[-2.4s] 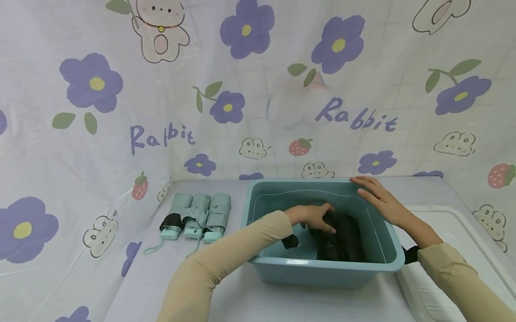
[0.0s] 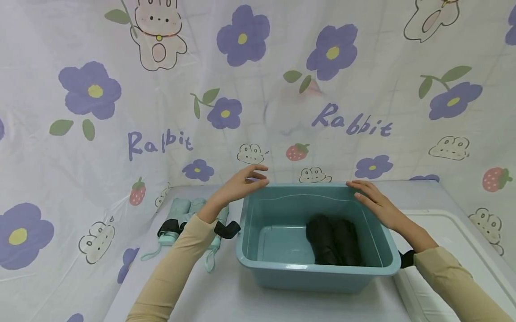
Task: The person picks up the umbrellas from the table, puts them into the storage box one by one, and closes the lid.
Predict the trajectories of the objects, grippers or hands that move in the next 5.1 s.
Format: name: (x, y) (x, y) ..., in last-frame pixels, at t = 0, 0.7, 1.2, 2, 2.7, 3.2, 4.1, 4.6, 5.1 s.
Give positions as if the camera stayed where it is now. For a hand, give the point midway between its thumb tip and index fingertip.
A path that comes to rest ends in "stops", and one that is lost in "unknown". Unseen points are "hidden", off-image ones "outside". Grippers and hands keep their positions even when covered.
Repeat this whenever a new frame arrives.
left hand: (271, 174) (252, 181) (248, 190) (242, 201) (236, 207) (235, 212) (237, 211) stops

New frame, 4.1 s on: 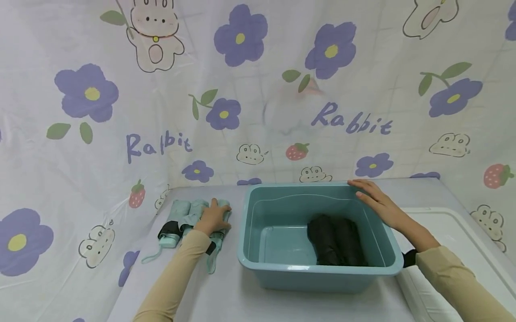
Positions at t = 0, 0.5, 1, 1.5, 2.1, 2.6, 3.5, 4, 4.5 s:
light teal folded umbrella: (218, 224) (219, 223) (220, 222) (218, 220) (219, 215) (219, 210) (228, 195) (240, 192) (257, 196)
left hand: (238, 212) (237, 211) (237, 208) (235, 203) (234, 198) (235, 192) (241, 179) (252, 174) (266, 177)

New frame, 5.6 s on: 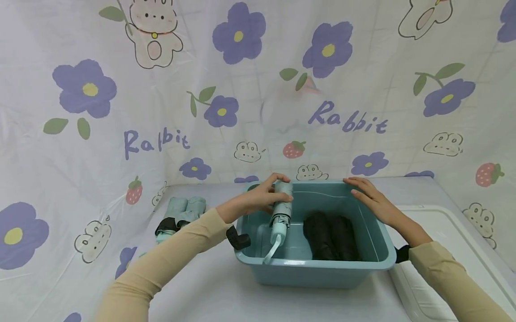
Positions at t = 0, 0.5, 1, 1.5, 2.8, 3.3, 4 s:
light teal folded umbrella: (282, 207) (291, 213) (301, 223) (302, 230) (305, 236) stops
left hand: (291, 186) (300, 190) (308, 199) (310, 207) (309, 217) (309, 220) (312, 212)

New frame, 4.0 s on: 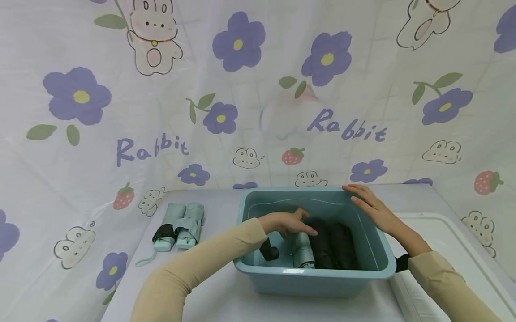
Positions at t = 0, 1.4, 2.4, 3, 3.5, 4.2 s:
left hand: (311, 219) (299, 206) (269, 189) (249, 183) (237, 190) (225, 202)

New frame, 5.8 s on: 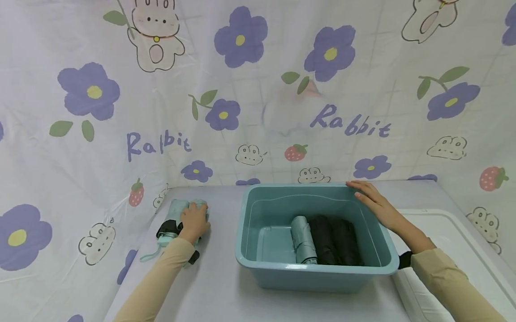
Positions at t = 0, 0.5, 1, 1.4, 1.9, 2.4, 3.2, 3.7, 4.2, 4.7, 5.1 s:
light teal folded umbrella with loose fabric: (194, 222) (196, 220) (197, 220) (196, 219) (200, 207) (206, 204) (215, 199) (221, 198) (233, 196) (243, 200) (255, 206)
left hand: (217, 209) (216, 207) (215, 209) (215, 206) (217, 193) (222, 189) (231, 183) (237, 180) (248, 179) (259, 182) (268, 186)

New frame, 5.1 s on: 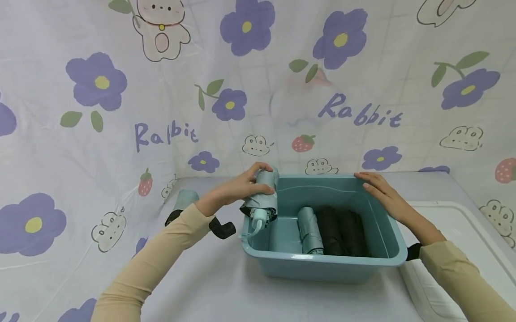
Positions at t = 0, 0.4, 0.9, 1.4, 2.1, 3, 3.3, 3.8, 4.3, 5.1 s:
light teal folded umbrella with loose fabric: (263, 196) (270, 199) (277, 206) (284, 214) (289, 223) (290, 231) stops
left hand: (275, 178) (283, 182) (291, 187) (298, 196) (300, 204) (301, 214) (303, 216) (302, 218) (302, 213) (301, 202)

